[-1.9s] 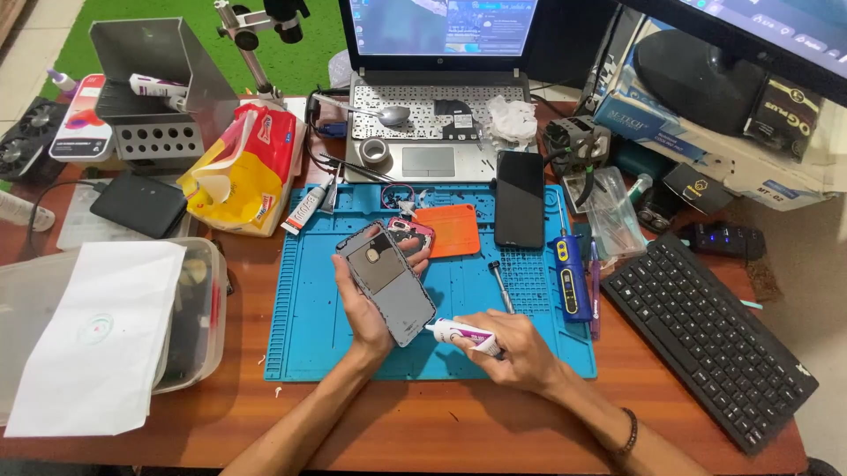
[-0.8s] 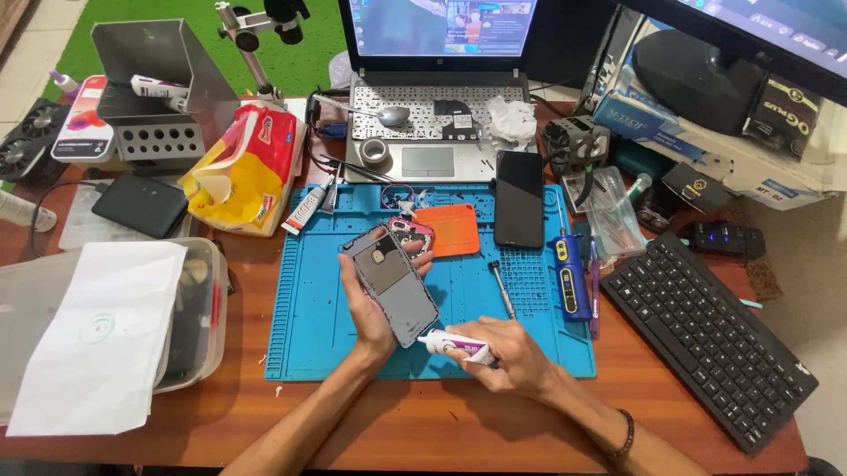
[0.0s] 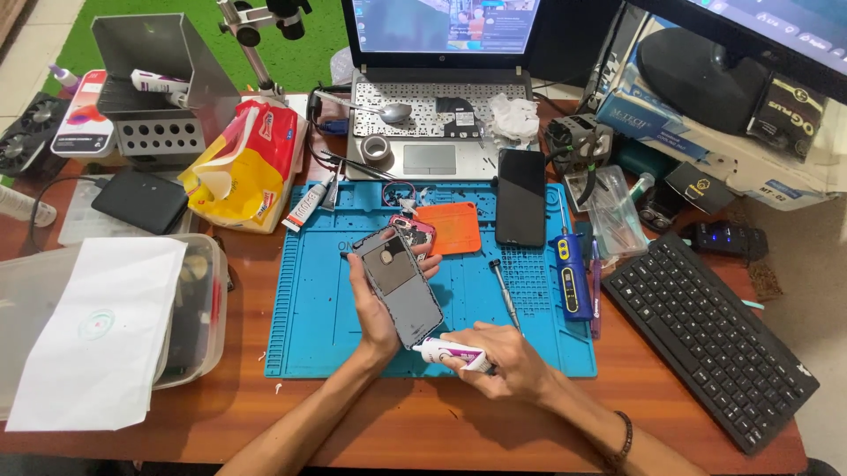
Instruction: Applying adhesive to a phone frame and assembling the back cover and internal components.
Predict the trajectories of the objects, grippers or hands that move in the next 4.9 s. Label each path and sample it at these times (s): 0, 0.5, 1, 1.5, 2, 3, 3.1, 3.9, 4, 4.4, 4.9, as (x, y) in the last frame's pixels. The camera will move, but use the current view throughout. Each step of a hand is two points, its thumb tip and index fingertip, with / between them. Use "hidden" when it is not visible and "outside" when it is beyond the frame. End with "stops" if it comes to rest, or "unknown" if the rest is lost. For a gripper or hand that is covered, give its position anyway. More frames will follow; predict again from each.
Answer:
red phone back cover with grey inside: (398, 287) (407, 289) (410, 291) (413, 292) (416, 294) (427, 302) (429, 302) (437, 306) (436, 306) (440, 310) (444, 313)
white and purple glue tube: (453, 354) (451, 355) (451, 354) (451, 353) (452, 353) (457, 348) (457, 346) (461, 341) (462, 340) (463, 338) (468, 333)
left hand: (349, 257)/(399, 228) (360, 258)/(407, 230) (366, 259)/(414, 235) (368, 260)/(417, 235) (374, 262)/(437, 248) (380, 268)/(451, 259) (382, 269)/(454, 260) (391, 271)/(447, 242) (392, 272)/(447, 242) (395, 273)/(452, 244) (401, 274)/(457, 248)
right hand: (449, 367)/(441, 343) (449, 369)/(439, 343) (447, 368)/(441, 344) (447, 366)/(441, 340) (449, 366)/(443, 337) (451, 356)/(448, 331) (451, 354)/(448, 329) (456, 349)/(453, 322) (458, 349)/(455, 321) (458, 346)/(455, 326) (462, 340)/(460, 314)

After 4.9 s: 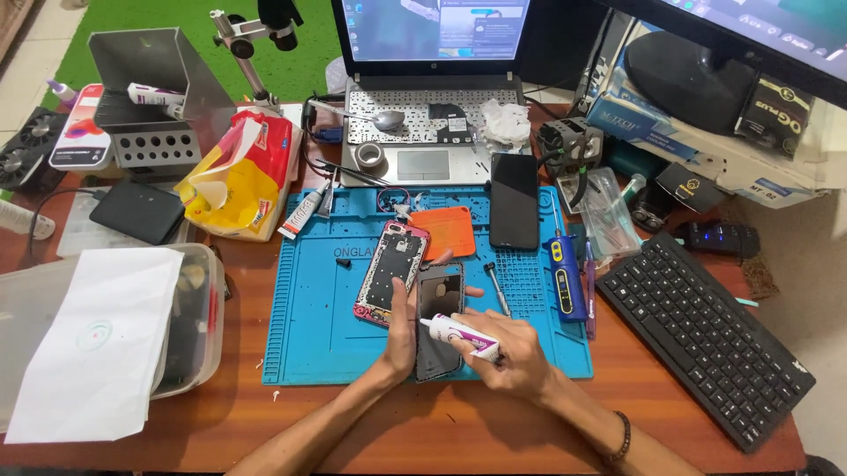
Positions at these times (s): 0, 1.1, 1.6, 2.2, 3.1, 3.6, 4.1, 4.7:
red phone back cover with grey inside: (439, 317) (443, 328) (445, 333) (446, 337) stops
white and purple glue tube: (463, 337) (470, 327) (469, 328) (474, 323) (479, 318) (482, 316) (486, 310) (487, 309)
left hand: (395, 280)/(452, 253) (404, 282)/(463, 259) (411, 286)/(464, 289) (413, 284)/(471, 273) (417, 289)/(478, 272) (420, 289)/(480, 281) (421, 291)/(487, 284) (427, 291)/(489, 285)
right hand: (458, 344)/(455, 319) (462, 336)/(461, 308) (464, 335)/(462, 307) (468, 331)/(466, 303) (472, 326)/(472, 300) (474, 317)/(471, 298) (478, 310)/(477, 289) (479, 311)/(478, 290)

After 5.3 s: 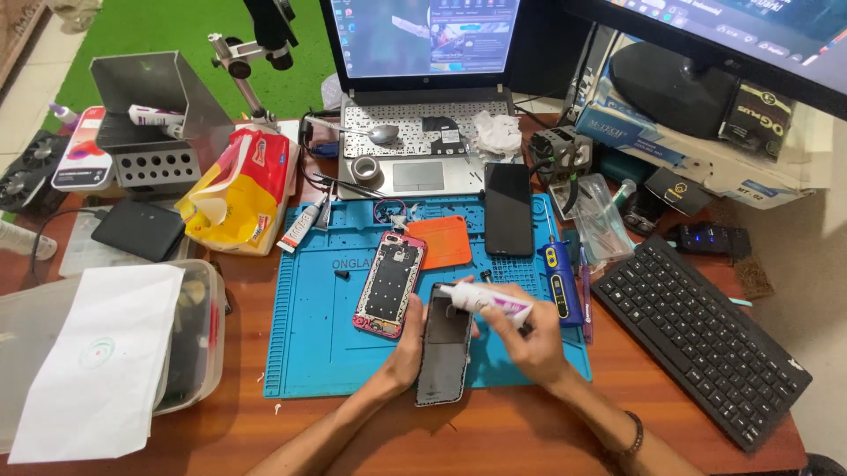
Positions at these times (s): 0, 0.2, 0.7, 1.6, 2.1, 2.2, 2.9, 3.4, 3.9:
red phone back cover with grey inside: (443, 344) (437, 336) (431, 333) (477, 373) stops
white and purple glue tube: (490, 301) (506, 268) (497, 269) (490, 267) (419, 296) (415, 291) (409, 288) (415, 285) (345, 265)
left hand: (416, 294)/(479, 288) (391, 281)/(468, 286) (384, 283)/(459, 285) (461, 316)/(465, 279) (442, 297)/(446, 287) (434, 291)/(437, 283) (426, 286)/(431, 286) (434, 296)/(430, 285) (353, 276)/(344, 269)
right hand: (474, 303)/(462, 290) (528, 262)/(502, 281) (500, 274)/(489, 255) (497, 282)/(506, 275) (472, 302)/(462, 305) (494, 283)/(492, 302) (531, 250)/(526, 241) (508, 272)/(505, 266) (492, 285)/(488, 278)

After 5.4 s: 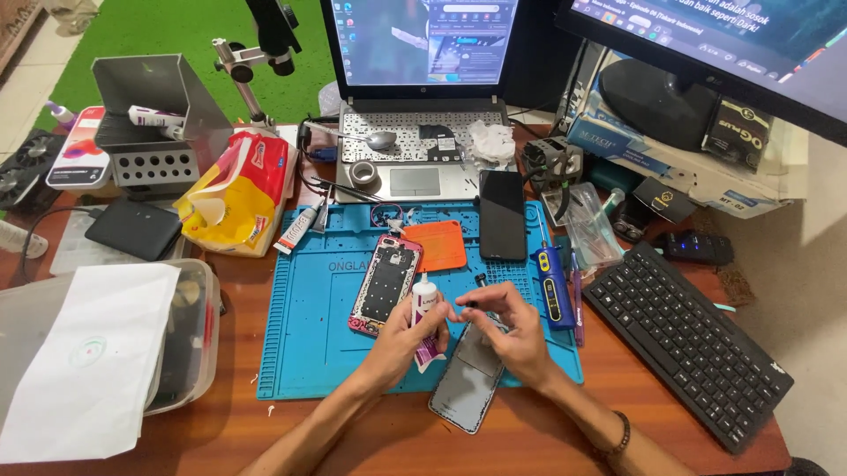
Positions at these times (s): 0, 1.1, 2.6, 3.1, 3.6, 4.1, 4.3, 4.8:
white and purple glue tube: (425, 321) (444, 323) stops
small black glue cap: (470, 304) (480, 288) (481, 292) (480, 294) (479, 295) (479, 295) (479, 295) (466, 311)
left hand: (449, 304)/(452, 314) (467, 319)/(450, 334) (468, 329)/(451, 334) stops
right hand: (466, 311)/(469, 300) (485, 290)/(478, 279) (488, 294)/(485, 289) (485, 297)/(483, 292) (483, 297)/(483, 293) (484, 297)/(483, 293) (484, 297)/(482, 294) (467, 313)/(464, 309)

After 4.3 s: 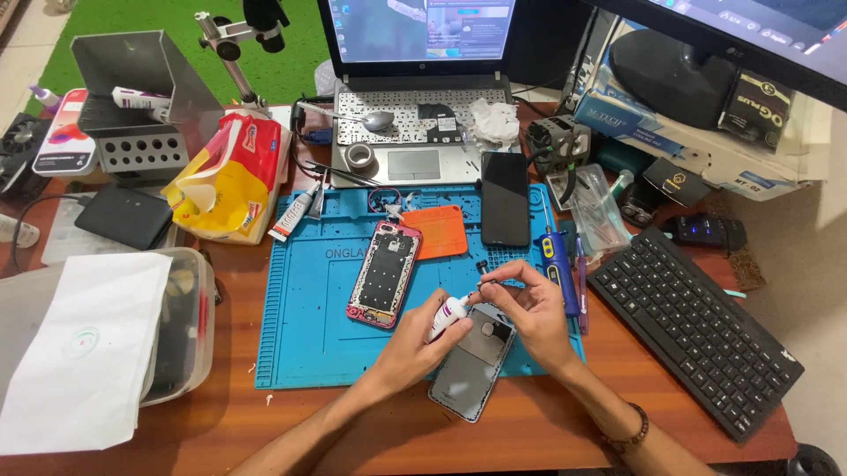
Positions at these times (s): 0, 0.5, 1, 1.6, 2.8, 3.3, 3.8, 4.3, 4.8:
red phone back cover with grey inside: (472, 361) (472, 361) (472, 361) (472, 361) (472, 361) (484, 340) (457, 304) (419, 267) (434, 275)
white and purple glue tube: (446, 317) (444, 319) (445, 320) (447, 315) (325, 275) stops
small black glue cap: (480, 284) (466, 301) (471, 305) (471, 304) (354, 236) stops
left hand: (470, 322)/(449, 326) (470, 325)/(446, 326) (466, 327)/(445, 320) (460, 321)/(442, 308) (498, 349)/(463, 278) (504, 380)/(496, 305) (469, 337)/(442, 259) (426, 293)/(384, 226) (436, 295)/(401, 229)
right hand: (485, 287)/(483, 284) (468, 303)/(464, 299) (464, 312)/(467, 307) (468, 301)/(470, 316) (522, 293)/(509, 273) (511, 303)/(503, 279) (529, 283)/(510, 262) (441, 333)/(438, 278) (441, 343)/(445, 274)

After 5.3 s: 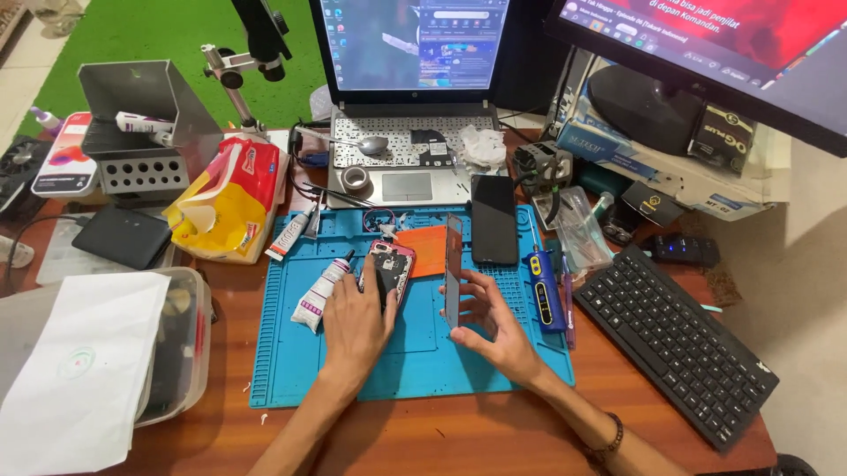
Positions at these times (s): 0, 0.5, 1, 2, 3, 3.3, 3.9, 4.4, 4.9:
red phone back cover with grey inside: (453, 272) (451, 272) (456, 271) (467, 262) (423, 283) (422, 283) (421, 286) stops
opened pink phone body: (384, 282) (384, 281) (387, 278) (405, 288) (407, 290) (409, 290) (413, 292) stops
left hand: (395, 292)/(369, 259) (395, 293)/(375, 259) (396, 293)/(373, 251) (404, 284)/(389, 257) (365, 267)/(402, 252) (356, 266)/(404, 252) (351, 267)/(403, 252) stops
right hand: (448, 333)/(456, 273) (453, 328)/(458, 273) (457, 327)/(464, 271) (459, 321)/(473, 264) (439, 331)/(440, 284) (438, 330)/(439, 284) (437, 333)/(436, 286) stops

